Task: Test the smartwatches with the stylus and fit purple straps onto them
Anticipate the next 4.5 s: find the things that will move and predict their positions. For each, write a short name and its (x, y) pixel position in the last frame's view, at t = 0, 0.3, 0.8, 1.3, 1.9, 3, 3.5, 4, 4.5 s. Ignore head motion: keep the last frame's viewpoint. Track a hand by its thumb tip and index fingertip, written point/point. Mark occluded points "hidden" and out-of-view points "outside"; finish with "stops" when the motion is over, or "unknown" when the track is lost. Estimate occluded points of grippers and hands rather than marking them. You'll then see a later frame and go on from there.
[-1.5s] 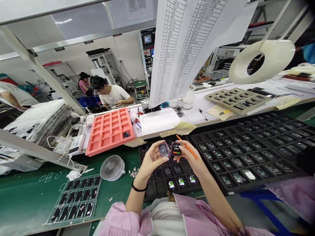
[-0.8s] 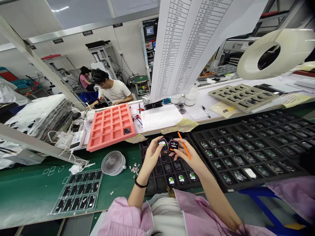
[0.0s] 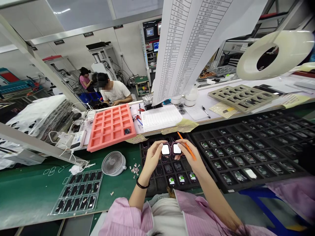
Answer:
left hand: (163, 144)/(167, 142) (167, 148)/(165, 139) (166, 145)/(167, 144) (171, 153)/(167, 142) (166, 145)/(167, 145) (166, 145)/(166, 144) (164, 144)/(164, 139) (166, 146)/(163, 137) (162, 143)/(162, 139)
right hand: (178, 145)/(176, 143) (177, 148)/(176, 141) (178, 145)/(176, 143) (175, 152)/(176, 143) (174, 148)/(176, 145) (179, 145)/(176, 143) stops

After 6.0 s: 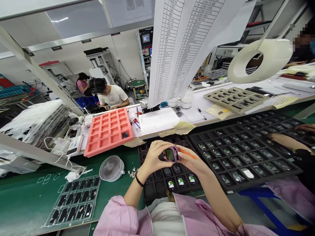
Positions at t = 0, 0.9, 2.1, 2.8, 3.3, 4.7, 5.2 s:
orange stylus: (187, 153) (190, 146) (207, 163) (207, 165) (206, 164) (192, 150) (192, 151)
purple smartwatch: (170, 155) (171, 154) (169, 153) (170, 154) (170, 153) (159, 143) (162, 144)
purple smartwatch: (176, 153) (176, 152) (173, 151) (174, 151) (174, 151) (179, 149) (178, 145)
left hand: (173, 160)/(174, 146) (175, 159)/(174, 144) (171, 157)/(172, 144) (171, 158)/(173, 144) (173, 158)/(174, 145) (165, 149)/(157, 137) (164, 147)/(158, 135)
right hand: (177, 153)/(171, 146) (184, 147)/(178, 135) (206, 154)/(194, 173) (204, 157)/(195, 179) (199, 155)/(198, 180) (181, 149)/(189, 154) (180, 150)/(192, 156)

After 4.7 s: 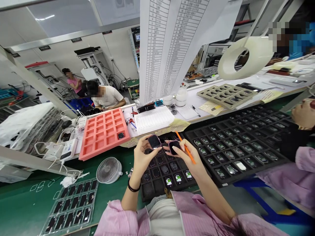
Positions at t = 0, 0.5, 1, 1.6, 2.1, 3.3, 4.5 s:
orange stylus: (186, 147) (187, 148) (197, 145) (194, 163) (182, 175) (182, 148) (178, 144)
purple smartwatch: (154, 142) (158, 143) (170, 149) (176, 166) hidden hidden hidden
purple smartwatch: (174, 147) (173, 143) (191, 145) hidden hidden hidden hidden
purple smartwatch: (168, 182) (168, 182) (168, 182) (168, 182) (170, 180) (160, 149) (153, 147)
purple smartwatch: (178, 178) (178, 178) (178, 178) (178, 178) (179, 177) (171, 150) (167, 146)
left hand: (160, 148)/(152, 136) (160, 146)/(154, 134) (173, 152)/(171, 146) (178, 169)/(178, 167) (169, 187)/(170, 178) (164, 148)/(162, 143) (152, 144)/(155, 140)
right hand: (175, 147)/(183, 151) (175, 148)/(186, 153) (188, 144)/(196, 150) (189, 164)/(191, 167) (178, 174)/(176, 173) (172, 151)/(170, 143) (169, 145)/(167, 139)

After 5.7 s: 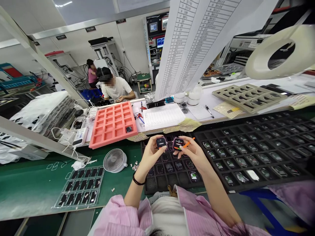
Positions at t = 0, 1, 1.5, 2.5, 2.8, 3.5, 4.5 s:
purple smartwatch: (161, 143) (163, 144) (165, 146) (166, 149) (165, 147) (167, 149) (168, 150)
left hand: (166, 145)/(163, 137) (164, 143)/(163, 136) (166, 144)/(166, 139) (166, 144)/(167, 142) (167, 146)/(167, 141) (166, 144)/(169, 142) (171, 147)/(172, 144)

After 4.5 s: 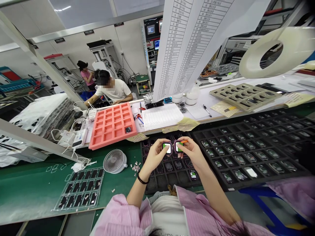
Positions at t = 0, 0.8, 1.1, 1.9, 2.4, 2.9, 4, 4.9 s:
orange stylus: (184, 142) (181, 143) hidden hidden hidden hidden (181, 146) (209, 150)
purple smartwatch: (167, 148) (166, 150) (166, 147) (164, 146) (163, 142) (170, 148) (173, 151) (169, 148)
purple smartwatch: (179, 147) (178, 148) (177, 147) (178, 145) (179, 145) (177, 148) (177, 149) (173, 146)
left hand: (170, 146)/(170, 142) (168, 142)/(170, 144) (171, 147)/(169, 142) (168, 140)/(168, 141) (169, 145)/(165, 136) (174, 154)/(171, 141) (175, 156)/(178, 142) (173, 154)/(172, 139)
right hand: (177, 145)/(178, 141) (174, 146)/(177, 143) (173, 151)/(177, 142) (175, 148)/(177, 141) (175, 149)/(178, 140) (178, 143)/(176, 141) (176, 152)/(171, 141) (215, 149)/(198, 146)

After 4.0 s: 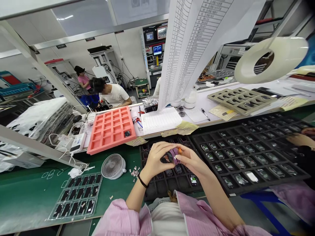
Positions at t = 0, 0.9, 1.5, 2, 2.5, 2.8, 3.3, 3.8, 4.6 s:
orange stylus: (180, 151) (207, 156) (208, 161) (207, 160) (208, 162) (189, 155) (190, 154) (191, 153) (198, 161)
left hand: (174, 161)/(177, 147) (172, 159)/(171, 143) (172, 159)/(171, 143) (171, 160)/(173, 144) (172, 160)/(173, 144) (172, 158)/(174, 144) (178, 160)/(172, 145) (175, 159)/(169, 144) (167, 159)/(162, 148)
right hand: (175, 157)/(170, 146) (214, 154)/(197, 151) (204, 159)/(192, 158) (193, 157)/(184, 158) (197, 155)/(186, 157) (176, 153)/(185, 155) (175, 152)/(189, 157) (178, 151)/(189, 156) (178, 160)/(194, 164)

